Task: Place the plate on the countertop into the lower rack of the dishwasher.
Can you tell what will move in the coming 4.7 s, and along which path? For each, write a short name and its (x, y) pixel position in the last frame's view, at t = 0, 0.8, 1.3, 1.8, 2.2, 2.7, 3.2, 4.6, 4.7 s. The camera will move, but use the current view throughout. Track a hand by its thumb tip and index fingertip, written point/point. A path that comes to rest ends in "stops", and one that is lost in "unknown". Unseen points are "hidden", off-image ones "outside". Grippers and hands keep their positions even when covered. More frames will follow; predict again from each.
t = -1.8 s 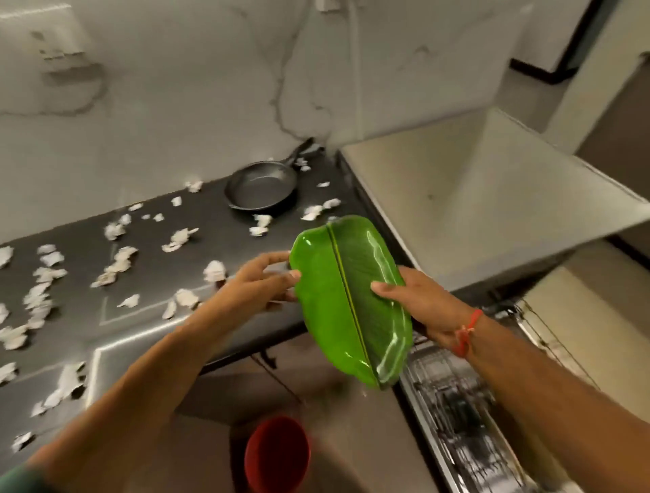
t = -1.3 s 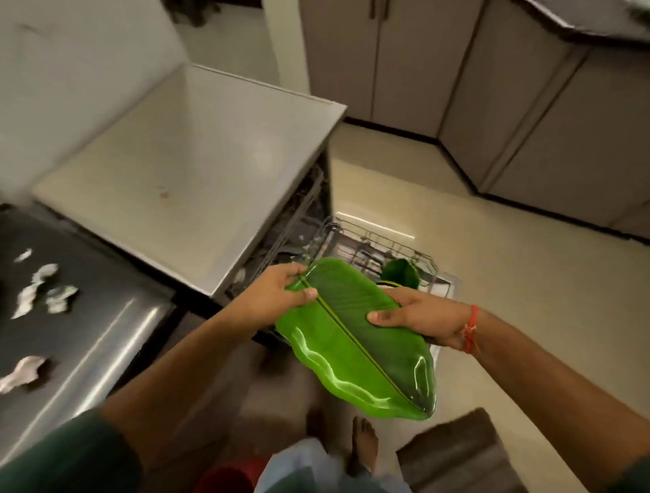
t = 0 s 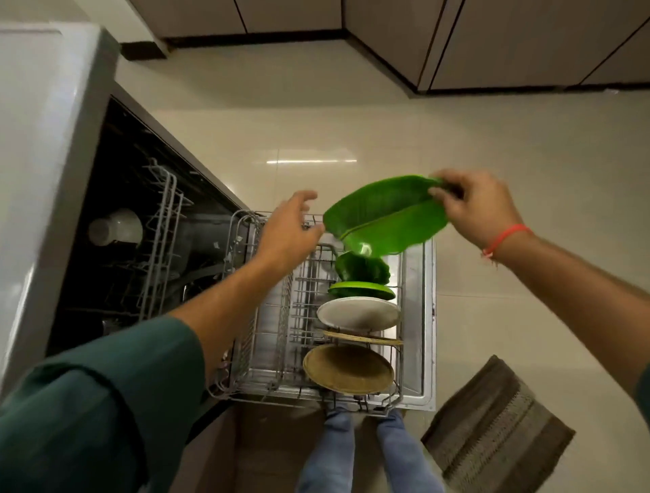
green leaf-shaped plate: (388, 215) (357, 220) (359, 233) stops
left hand: (323, 223)/(316, 190) (336, 218)/(334, 222) (335, 230)/(336, 231) (340, 237)/(346, 231) (340, 239)/(342, 224) (333, 241)/(335, 225) (342, 258)/(342, 254) (339, 259)/(336, 240) (340, 260)/(334, 237)
right hand: (433, 191)/(422, 187) (379, 210)/(367, 208) (380, 224)/(367, 221) (383, 233)/(373, 230) (376, 242)/(378, 220) (379, 246)/(380, 235) (383, 260)/(374, 255) (375, 265)/(381, 239) (373, 264)/(381, 236)

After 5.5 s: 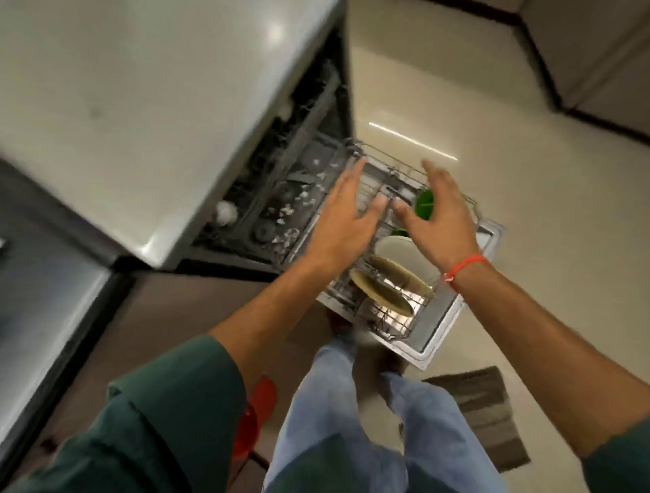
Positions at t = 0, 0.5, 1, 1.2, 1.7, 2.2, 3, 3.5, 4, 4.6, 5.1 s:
blue and black frying pan: hidden outside outside outside outside outside (314, 182) (372, 245) (332, 222) (339, 218) (343, 231)
left hand: (382, 196)/(359, 160) outside outside outside outside outside (221, 217)/(221, 182) (319, 259)/(317, 233) (315, 227)/(314, 201) (330, 241)/(325, 222) (327, 233)/(319, 233)
right hand: (395, 201)/(425, 158) outside outside outside outside outside (382, 133)/(361, 155) (426, 223)/(415, 215) (328, 193)/(337, 199) (353, 219)/(348, 206) (362, 231)/(363, 217)

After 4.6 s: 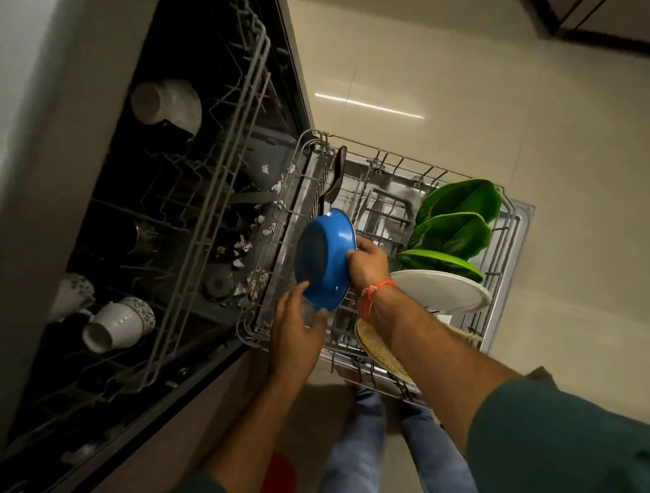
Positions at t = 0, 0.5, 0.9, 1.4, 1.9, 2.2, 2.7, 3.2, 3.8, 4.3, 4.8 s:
blue and black frying pan: (326, 260) (333, 266) (334, 269) (333, 264) (335, 267) stops
left hand: (325, 310)/(309, 279) (313, 283)/(301, 280) (323, 282)/(316, 273) (322, 284)/(303, 271) (327, 288)/(308, 271) (339, 297)/(315, 282) (351, 345)/(327, 327) (484, 375)/(433, 364) (442, 422)/(394, 424) (474, 401)/(441, 413) (498, 382)/(491, 373)
right hand: (350, 264)/(338, 244) (363, 268)/(359, 245) (367, 262)/(360, 250) (334, 264)/(357, 235) (342, 268)/(357, 240) (375, 287)/(388, 254) (475, 310)/(479, 280) (539, 327)/(531, 292) (517, 295)/(507, 267) (531, 250)/(512, 229) (517, 266)/(508, 262)

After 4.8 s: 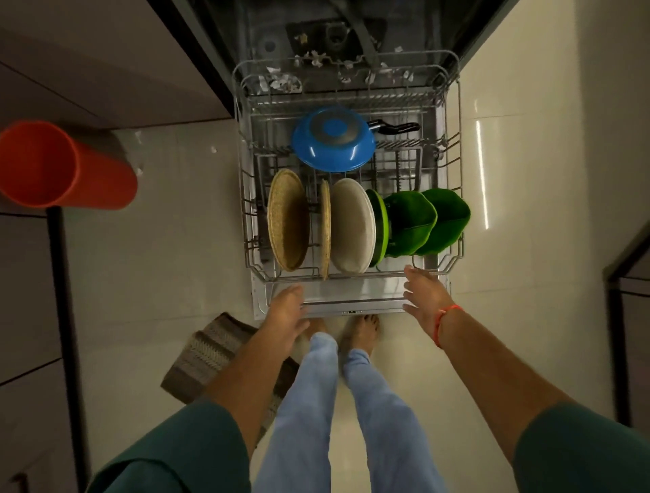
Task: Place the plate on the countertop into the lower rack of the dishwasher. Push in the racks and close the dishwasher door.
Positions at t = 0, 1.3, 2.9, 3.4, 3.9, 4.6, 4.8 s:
lower wire dishwasher rack: (350, 175) (357, 127) hidden (353, 17) (356, 30) stops
left hand: (301, 288)/(304, 288) (307, 243)/(313, 235) unknown
right hand: (405, 265)/(404, 267) (425, 212)/(415, 225) unknown

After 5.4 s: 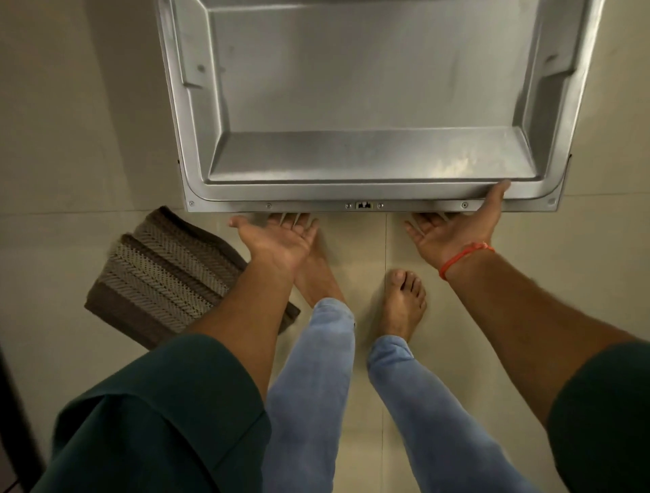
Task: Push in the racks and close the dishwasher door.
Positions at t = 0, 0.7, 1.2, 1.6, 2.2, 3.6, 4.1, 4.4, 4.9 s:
steel dishwasher door: (374, 71) outside hidden hidden hidden hidden hidden hidden hidden
left hand: (238, 212)/(284, 212) (87, 189)/(241, 202) unknown
right hand: (497, 173)/(441, 196) outside/(528, 199) unknown

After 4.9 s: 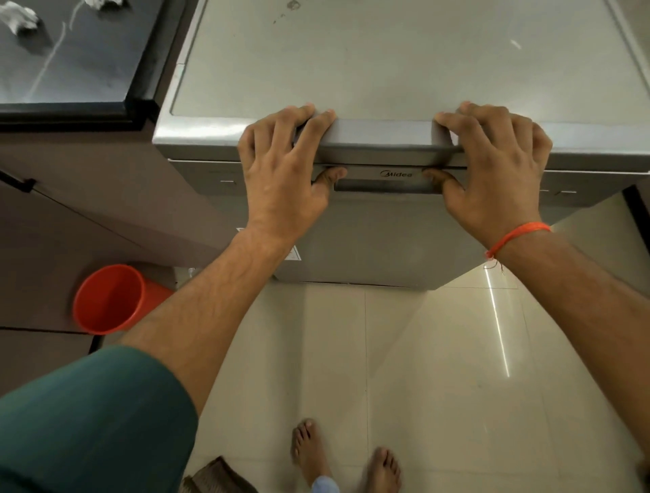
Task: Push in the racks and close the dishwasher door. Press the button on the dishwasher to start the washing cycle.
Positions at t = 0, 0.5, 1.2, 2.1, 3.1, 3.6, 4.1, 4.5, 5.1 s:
steel dishwasher door: (381, 222) (366, 230) stops
left hand: (342, 170)/(324, 117) (332, 193)/(324, 114) outside unknown
right hand: (433, 173)/(446, 119) (425, 186)/(440, 130) outside unknown

